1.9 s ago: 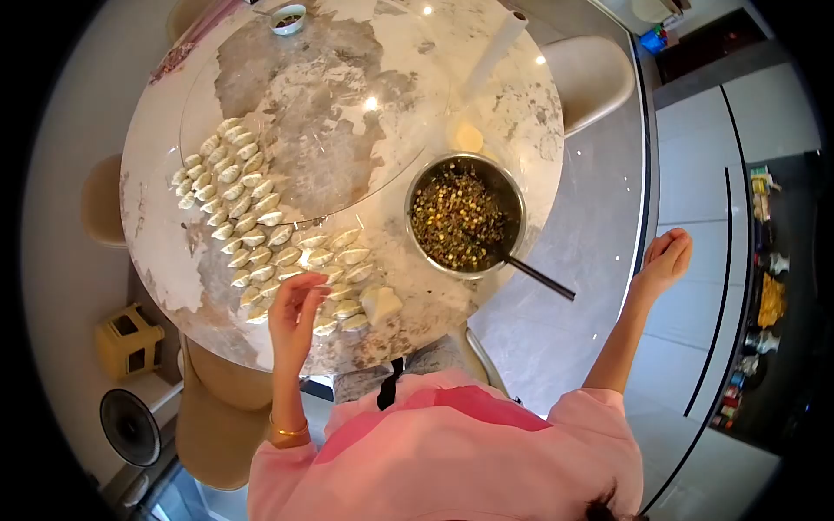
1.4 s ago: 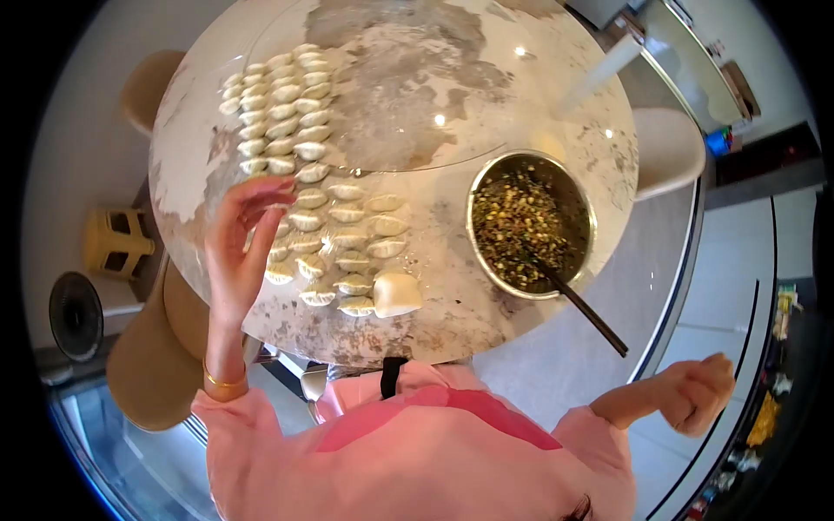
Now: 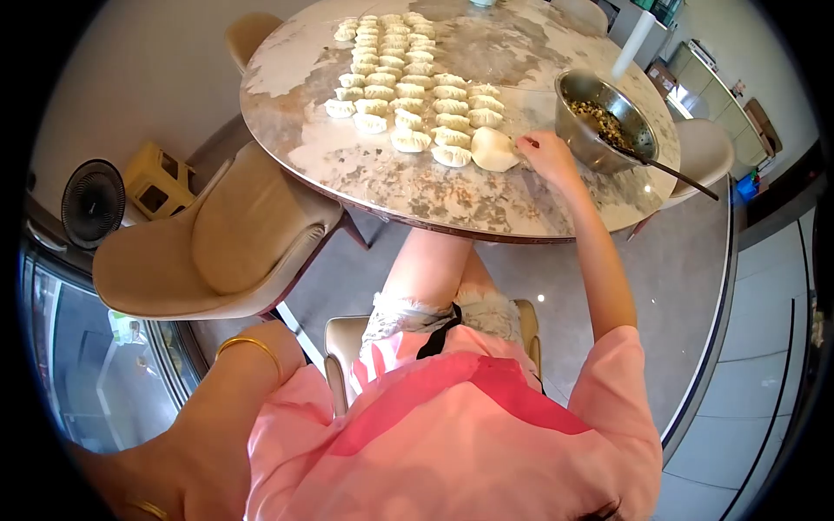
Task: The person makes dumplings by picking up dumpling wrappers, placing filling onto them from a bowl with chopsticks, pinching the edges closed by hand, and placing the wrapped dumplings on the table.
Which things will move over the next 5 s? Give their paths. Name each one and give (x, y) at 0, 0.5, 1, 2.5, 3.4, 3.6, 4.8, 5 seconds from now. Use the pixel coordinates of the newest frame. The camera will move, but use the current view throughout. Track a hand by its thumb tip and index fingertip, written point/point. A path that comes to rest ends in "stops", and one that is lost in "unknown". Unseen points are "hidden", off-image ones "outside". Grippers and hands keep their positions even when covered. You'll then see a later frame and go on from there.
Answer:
round dumpling wrapper: (494, 148) (495, 145) (486, 121) (513, 87) (536, 98) (537, 92) (530, 78) (537, 72)
pair of dark chopsticks: (669, 171) (669, 171) (669, 171) (669, 171) (668, 140) (680, 100) (648, 138) (654, 145)
right hand: (517, 143)/(520, 145) (512, 133)/(514, 138) (507, 102)/(506, 106) (508, 128)/(516, 107) (681, 137)/(664, 142) (693, 90)/(686, 110) (677, 140)/(663, 146) (682, 150)/(670, 154)

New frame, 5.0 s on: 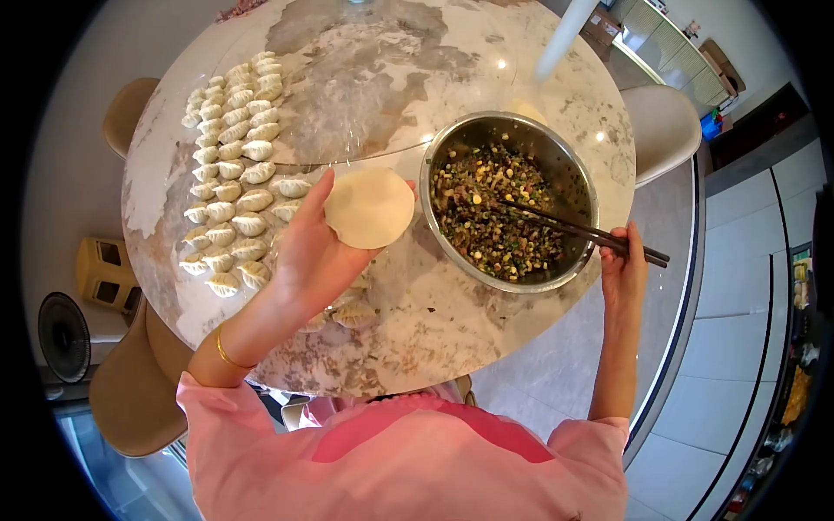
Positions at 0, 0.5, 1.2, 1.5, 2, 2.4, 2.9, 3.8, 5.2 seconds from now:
round dumpling wrapper: (369, 207) (476, 192) (487, 196) (479, 197) (472, 210) (403, 190) (418, 196) (447, 206) (456, 212)
pair of dark chopsticks: (588, 233) (624, 215) (655, 204) (639, 214) (633, 202) (611, 227) (577, 233) (578, 220) (661, 237)
left hand: (331, 174)/(391, 176) (441, 156)/(494, 154) (452, 171)/(499, 160) (442, 174)/(490, 159) (437, 182)/(487, 166) (361, 169)/(411, 153) unknown
right hand: (634, 223)/(616, 231) (690, 219)/(673, 224) (767, 220)/(730, 223) (746, 226)/(709, 230) (737, 216)/(707, 217) (688, 214)/(652, 222) (646, 229)/(615, 234) (691, 226)/(654, 230) (742, 276)/(706, 260)

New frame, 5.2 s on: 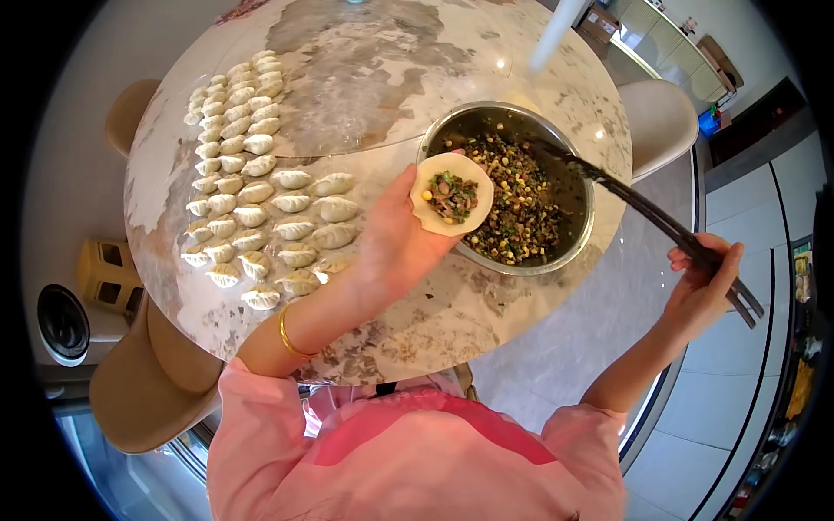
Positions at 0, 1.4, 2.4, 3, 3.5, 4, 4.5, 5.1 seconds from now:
round dumpling wrapper: (451, 194) (442, 184) (414, 248) (397, 303) (388, 289) (390, 298) stops
pair of dark chopsticks: (655, 215) (572, 253) (596, 243) stops
left hand: (414, 167)/(463, 158) (383, 153)/(454, 146) (345, 219)/(429, 202) (324, 279)/(402, 249) (412, 314)/(406, 253) (398, 300)/(402, 280) (393, 307)/(403, 299) (391, 297)/(406, 279)
right hand: (740, 252)/(702, 237) (674, 257)/(642, 265) (577, 309)/(594, 298) (418, 349)/(409, 349) (415, 299)/(428, 300) (414, 298)/(428, 301) (410, 320)/(429, 277) (426, 307)/(428, 296)

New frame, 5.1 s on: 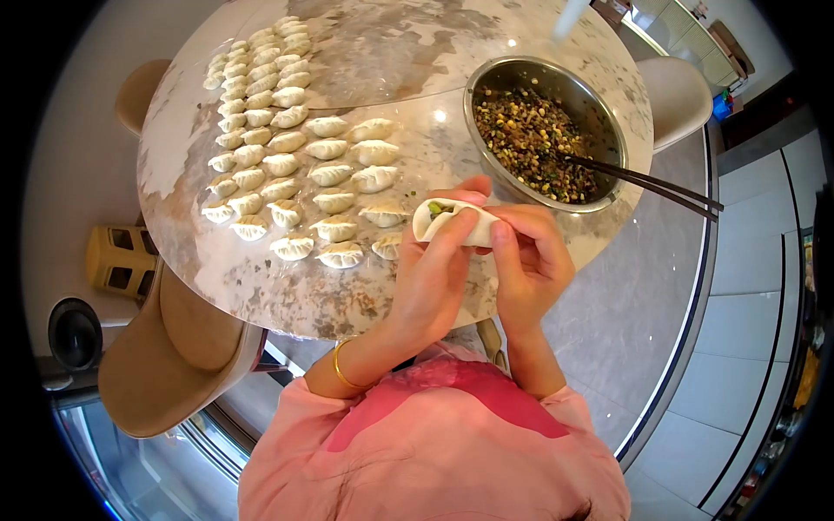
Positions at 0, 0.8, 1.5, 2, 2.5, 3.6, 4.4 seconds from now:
round dumpling wrapper: (459, 223) (484, 210) (487, 216) (483, 217) (481, 219) (471, 229) (455, 233)
left hand: (458, 214)/(473, 196) (476, 226)/(468, 181) (460, 237)/(453, 208) (461, 234)/(459, 205) (446, 229)/(446, 210) (441, 227)/(440, 215) (444, 222)/(440, 212)
right hand: (491, 227)/(494, 215) (522, 206)/(516, 197) (517, 208)/(510, 200) (512, 210)/(506, 202) (510, 215)/(504, 203) (485, 222)/(485, 212) (465, 227)/(469, 217)

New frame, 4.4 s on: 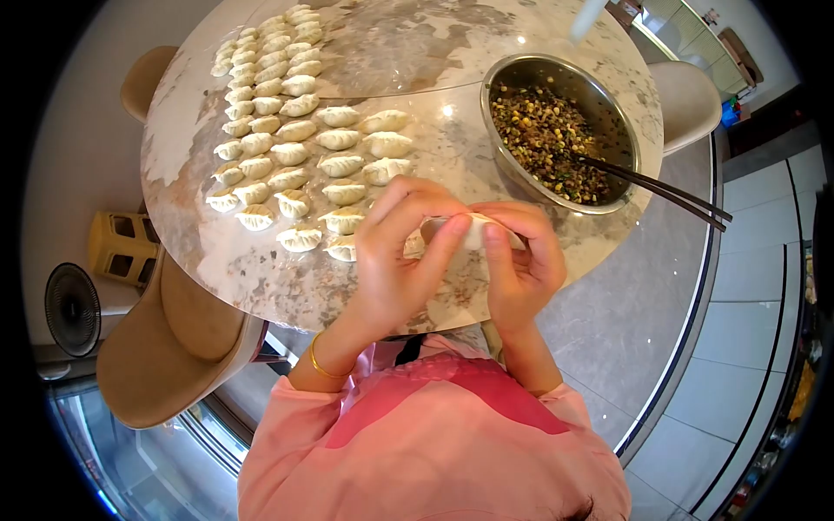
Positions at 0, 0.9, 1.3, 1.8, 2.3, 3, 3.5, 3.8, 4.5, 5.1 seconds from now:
round dumpling wrapper: (474, 231) (447, 223) (432, 224) (422, 225) (425, 221) (373, 165) (353, 132) (362, 142) stops
left hand: (462, 218)/(460, 209) (439, 206)/(436, 200) (428, 213)/(426, 204) (415, 216)/(413, 207) (416, 211)/(413, 202) (366, 156)/(365, 145) (348, 123)/(347, 117) (357, 142)/(350, 130) (353, 139)/(353, 126) (349, 135)/(341, 114)
right hand: (483, 225)/(488, 214) (469, 221)/(475, 213) (459, 224)/(467, 207) (462, 226)/(464, 217) (471, 229)/(472, 219) (391, 154)/(393, 142) (370, 132)/(374, 119) (367, 138)/(369, 121) (376, 135)/(380, 125) (368, 140)/(372, 125)

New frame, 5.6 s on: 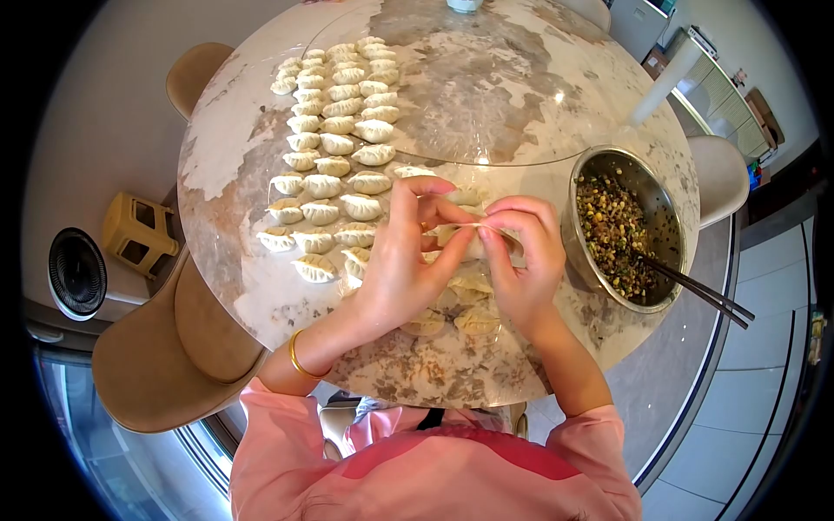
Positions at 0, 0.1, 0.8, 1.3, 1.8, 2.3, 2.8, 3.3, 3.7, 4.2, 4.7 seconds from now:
round dumpling wrapper: (473, 240) (472, 240) (474, 233) (475, 237) (480, 230) (474, 238) (477, 236) (472, 236) (483, 224) (475, 232) (476, 237)
left hand: (464, 231)/(443, 189) (465, 231)/(445, 191) (461, 221)/(462, 209) (463, 225)/(456, 188) (459, 219)/(461, 210) (461, 223)/(463, 212) (469, 229)/(468, 214) (459, 226)/(460, 214) (463, 222)/(462, 208) (457, 220)/(464, 207) (463, 223)/(462, 216)
right hand: (484, 229)/(491, 223) (485, 228)/(492, 222) (484, 230)/(491, 219) (481, 227)/(485, 215) (483, 226)/(488, 210) (477, 233)/(483, 223) (485, 231)/(488, 218) (469, 234)/(475, 217) (490, 217)/(493, 206) (480, 229)/(483, 217) (477, 228)/(482, 218)

